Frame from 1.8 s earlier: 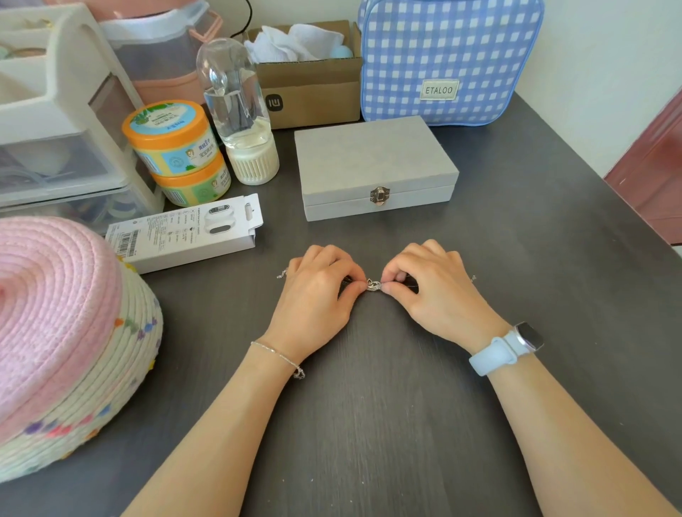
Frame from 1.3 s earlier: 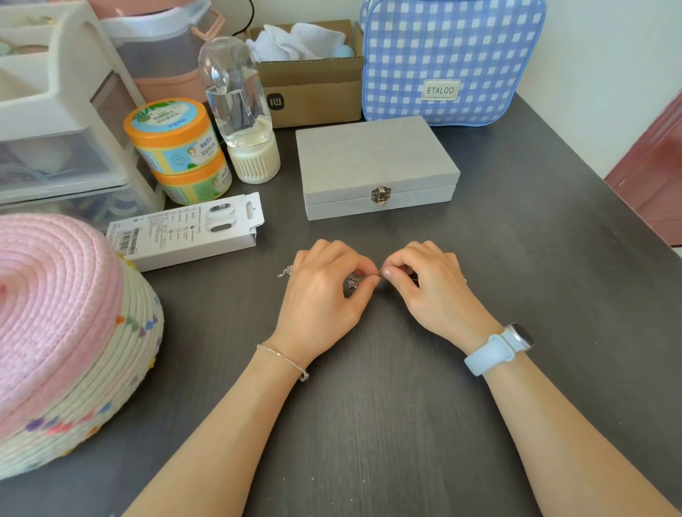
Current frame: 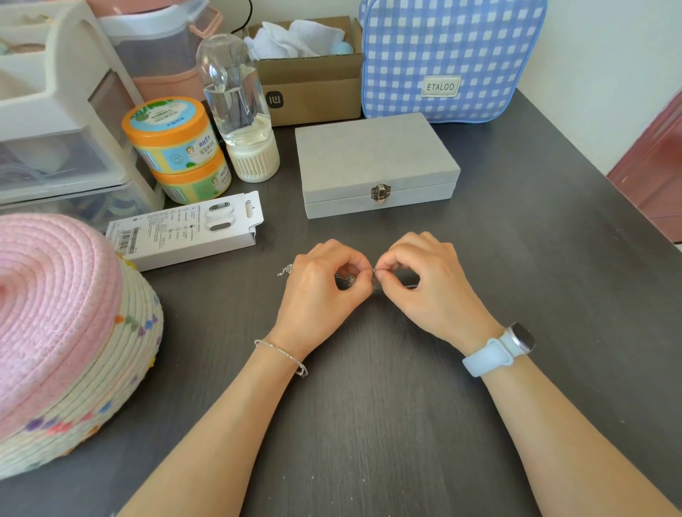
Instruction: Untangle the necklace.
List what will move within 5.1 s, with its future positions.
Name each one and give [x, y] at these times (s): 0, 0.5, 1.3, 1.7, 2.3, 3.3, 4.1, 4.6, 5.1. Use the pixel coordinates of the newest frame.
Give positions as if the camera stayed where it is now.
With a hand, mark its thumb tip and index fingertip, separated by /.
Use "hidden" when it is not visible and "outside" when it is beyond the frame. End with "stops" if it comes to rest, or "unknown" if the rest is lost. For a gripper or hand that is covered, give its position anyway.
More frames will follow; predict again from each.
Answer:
tangled silver necklace: [373, 274] [373, 276] [366, 273] [365, 278] [369, 271] [365, 283] [376, 285] stops
left hand: [371, 270]/[371, 275] [365, 270]/[366, 272] [355, 266]/[349, 269] [355, 269]/[358, 256] [360, 257]/[359, 260] [366, 261]/[363, 267] [362, 261]/[365, 263] [362, 271]/[364, 273] [368, 265]/[371, 267]
right hand: [378, 268]/[377, 277] [381, 271]/[383, 274] [379, 269]/[380, 271] [381, 259]/[385, 264] [381, 255]/[383, 261] [370, 268]/[368, 270] [377, 261]/[376, 271] stops

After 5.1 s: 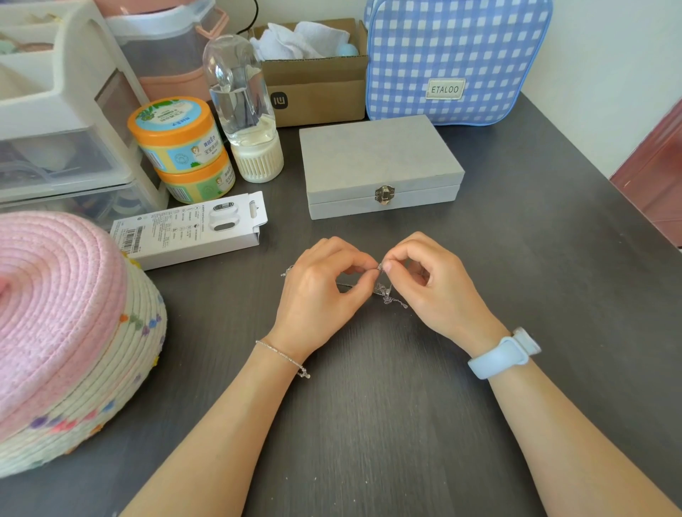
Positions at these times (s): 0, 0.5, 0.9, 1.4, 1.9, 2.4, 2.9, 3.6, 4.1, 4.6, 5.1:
tangled silver necklace: [383, 287] [380, 286] [373, 283] [379, 280] [379, 281] [392, 272] [390, 276] [389, 278] [391, 282] [390, 272] [396, 270]
left hand: [372, 266]/[374, 268] [365, 267]/[366, 270] [367, 264]/[370, 267] [371, 274]/[371, 278] [365, 280]/[368, 284] [371, 267]/[378, 267] [383, 257]/[389, 260] [384, 269]/[385, 273] [380, 270]/[384, 272] [365, 255]/[369, 258] [368, 243]/[365, 246]
right hand: [385, 262]/[385, 272] [385, 267]/[385, 270] [382, 270]/[382, 270] [383, 276]/[386, 280] [383, 276]/[390, 281] [397, 250]/[402, 255] [389, 252]/[392, 260] [389, 274]/[397, 272] [391, 266]/[397, 264] [412, 243]/[403, 235] [418, 232]/[414, 220]

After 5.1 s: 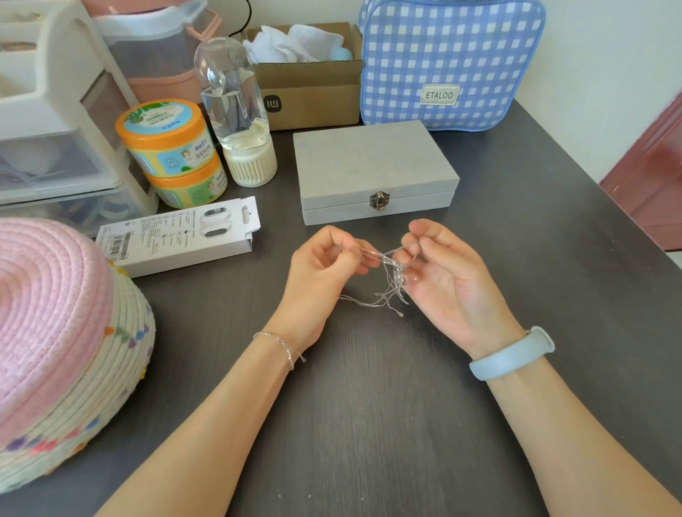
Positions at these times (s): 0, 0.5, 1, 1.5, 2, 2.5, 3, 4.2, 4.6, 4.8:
tangled silver necklace: [392, 279] [404, 288] [393, 273] [391, 278] [377, 291] [379, 281] [375, 288] [349, 279] stops
left hand: [363, 251]/[361, 254] [384, 282]/[382, 280] [370, 263]/[369, 268] [383, 262]/[390, 263] [385, 264]/[385, 265] [379, 266]/[377, 266] [372, 271]/[372, 279] [355, 241]/[350, 248] stops
right hand: [414, 240]/[410, 229] [427, 239]/[405, 235] [426, 234]/[411, 225] [429, 232]/[415, 223] [421, 232]/[414, 226] [417, 238]/[414, 226] [413, 249]/[396, 257] [377, 266]/[370, 266] [385, 257]/[383, 265] [389, 254]/[394, 263]

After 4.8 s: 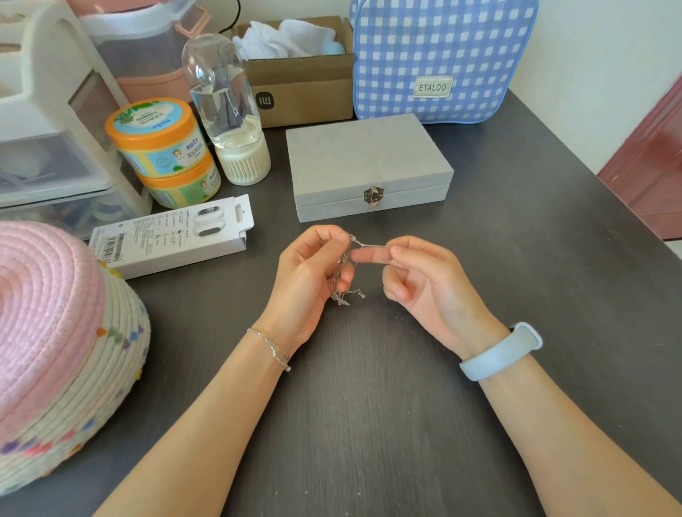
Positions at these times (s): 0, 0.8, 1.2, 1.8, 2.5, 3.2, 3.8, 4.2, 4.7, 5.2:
tangled silver necklace: [342, 273] [353, 284] [350, 269] [336, 272] [339, 273] [337, 276] [343, 281] [348, 281] [350, 268] [348, 275]
left hand: [345, 237]/[347, 242] [361, 243]/[360, 250] [347, 235]/[348, 244] [325, 221]/[327, 231] [345, 232]/[342, 238] [334, 230]/[338, 237] [345, 231]/[346, 238] [354, 235]/[352, 242] [334, 232]/[338, 241] [351, 241]/[348, 251]
right hand: [383, 249]/[387, 258] [370, 260]/[372, 267] [388, 241]/[389, 247] [373, 264]/[366, 274] [370, 259]/[369, 263] [366, 264]/[363, 269] [366, 264]/[358, 258] [360, 264]/[355, 265] [382, 257]/[376, 262] [388, 243]/[381, 248]

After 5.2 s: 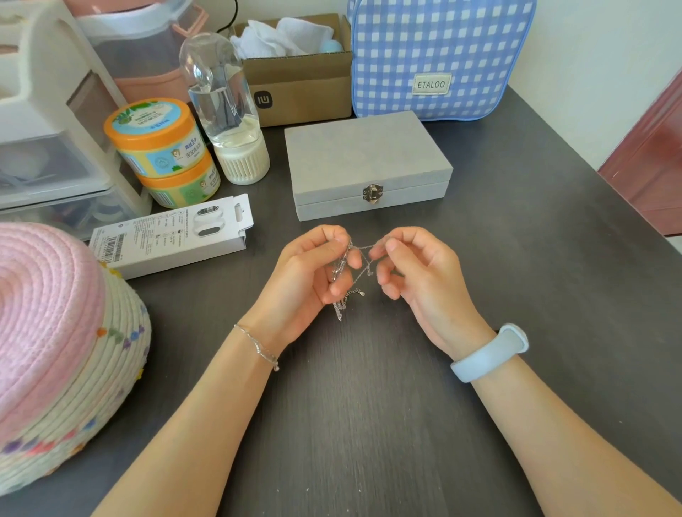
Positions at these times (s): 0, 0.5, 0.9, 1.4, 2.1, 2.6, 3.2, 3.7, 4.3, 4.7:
tangled silver necklace: [347, 273] [335, 277] [331, 277] [356, 285] [363, 283] [361, 284] [368, 279] [365, 282] [368, 274] [356, 271]
left hand: [351, 239]/[347, 249] [333, 231]/[334, 239] [335, 231]/[339, 238] [359, 250]/[366, 261] [370, 255]/[369, 267] [354, 248]/[357, 255] [360, 266]/[366, 272] [363, 261]/[368, 266] [339, 248]/[342, 256] [327, 249]/[322, 252]
right hand: [387, 241]/[381, 245] [378, 256]/[372, 260] [381, 252]/[374, 261] [381, 249]/[379, 247] [371, 262]/[373, 265] [374, 258]/[373, 263] [376, 262]/[374, 267] [373, 262]/[370, 267] [401, 252]/[405, 252] [405, 238]/[411, 239]

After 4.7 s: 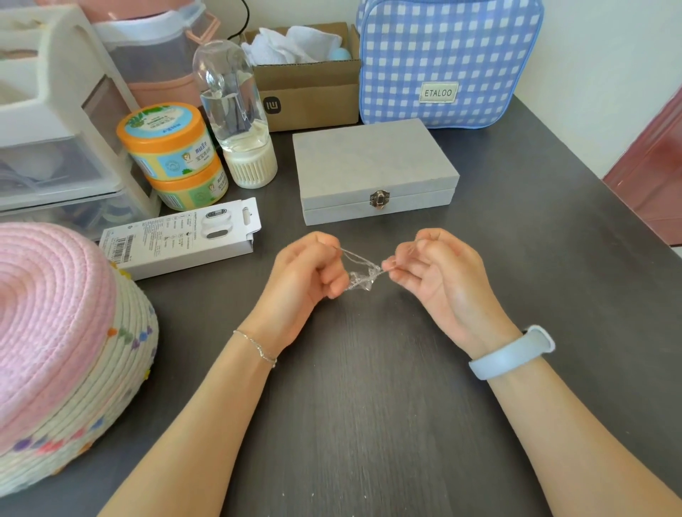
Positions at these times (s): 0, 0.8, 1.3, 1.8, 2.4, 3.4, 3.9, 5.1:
tangled silver necklace: [363, 276] [379, 273] [361, 287] [374, 270] [386, 287] [371, 275] [366, 276] [393, 277]
left hand: [334, 254]/[330, 256] [338, 237]/[354, 225] [329, 231]/[338, 202] [319, 247]/[332, 240] [382, 269]/[386, 271] [363, 251]/[372, 266] [361, 254]/[372, 267] [356, 293]/[361, 311]
right hand: [412, 244]/[419, 245] [431, 233]/[421, 213] [358, 290]/[352, 281] [393, 249]/[388, 251] [379, 256]/[383, 259] [378, 261]/[380, 267] [367, 269]/[371, 259] [433, 200]/[415, 201]

